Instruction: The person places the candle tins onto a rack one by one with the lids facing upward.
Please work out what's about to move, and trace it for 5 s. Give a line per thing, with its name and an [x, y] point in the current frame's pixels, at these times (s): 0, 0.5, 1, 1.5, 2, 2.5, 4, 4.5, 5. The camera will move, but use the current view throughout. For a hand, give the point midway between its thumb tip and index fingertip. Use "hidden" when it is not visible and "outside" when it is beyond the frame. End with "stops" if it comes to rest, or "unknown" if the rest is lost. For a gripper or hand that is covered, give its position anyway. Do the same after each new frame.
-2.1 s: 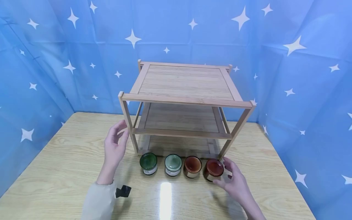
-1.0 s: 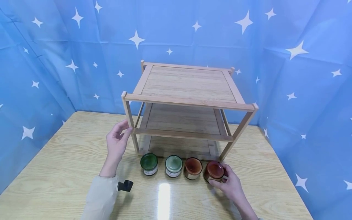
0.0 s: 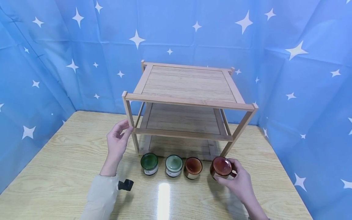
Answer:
dark amber candle jar with black lid: [221, 168] [224, 158] [223, 146] [216, 132] [207, 114] [186, 91] [160, 76] [159, 73] [157, 76]
right hand: [224, 169] [228, 160] [227, 146] [220, 132] [209, 115] [189, 92] [164, 77] [164, 71] [162, 73]

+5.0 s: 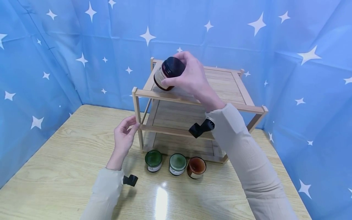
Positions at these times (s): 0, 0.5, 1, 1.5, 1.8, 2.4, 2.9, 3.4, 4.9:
right hand: [173, 71] [168, 72] [167, 74] [170, 71] [176, 72] [189, 75] [200, 83] [205, 97] [215, 138]

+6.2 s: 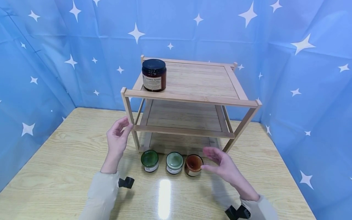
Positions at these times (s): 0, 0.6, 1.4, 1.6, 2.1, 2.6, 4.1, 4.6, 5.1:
amber candle jar with black lid: [194, 165] [194, 165] [194, 165] [194, 165] [195, 166] [199, 163] [206, 147] [206, 139] [204, 133]
right hand: [207, 158] [204, 164] [199, 166] [199, 167] [199, 167] [203, 163] [210, 149] [210, 140] [209, 134]

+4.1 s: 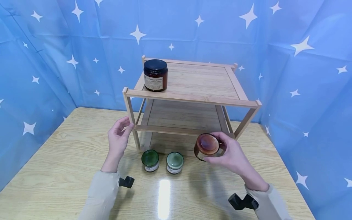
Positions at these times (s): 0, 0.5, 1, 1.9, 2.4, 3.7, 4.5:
amber candle jar with black lid: [206, 147] [207, 138] [206, 132] [204, 100] [202, 77] [194, 72] [195, 72]
right hand: [210, 148] [210, 139] [209, 133] [207, 100] [203, 78] [195, 71] [198, 73]

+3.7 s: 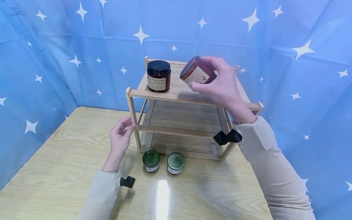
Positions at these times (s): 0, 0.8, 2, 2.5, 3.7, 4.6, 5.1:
amber candle jar with black lid: [197, 73] [198, 73] [197, 72] [194, 74] [185, 79] stops
right hand: [198, 72] [201, 74] [202, 70] [196, 68] [188, 72] [191, 73] [200, 76]

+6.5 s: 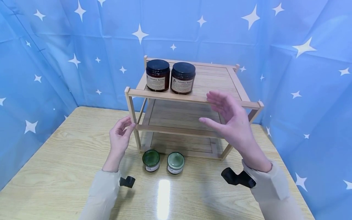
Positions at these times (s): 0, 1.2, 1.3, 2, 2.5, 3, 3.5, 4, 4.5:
right hand: [210, 108] [202, 141] [201, 143] [190, 155] [184, 162] stops

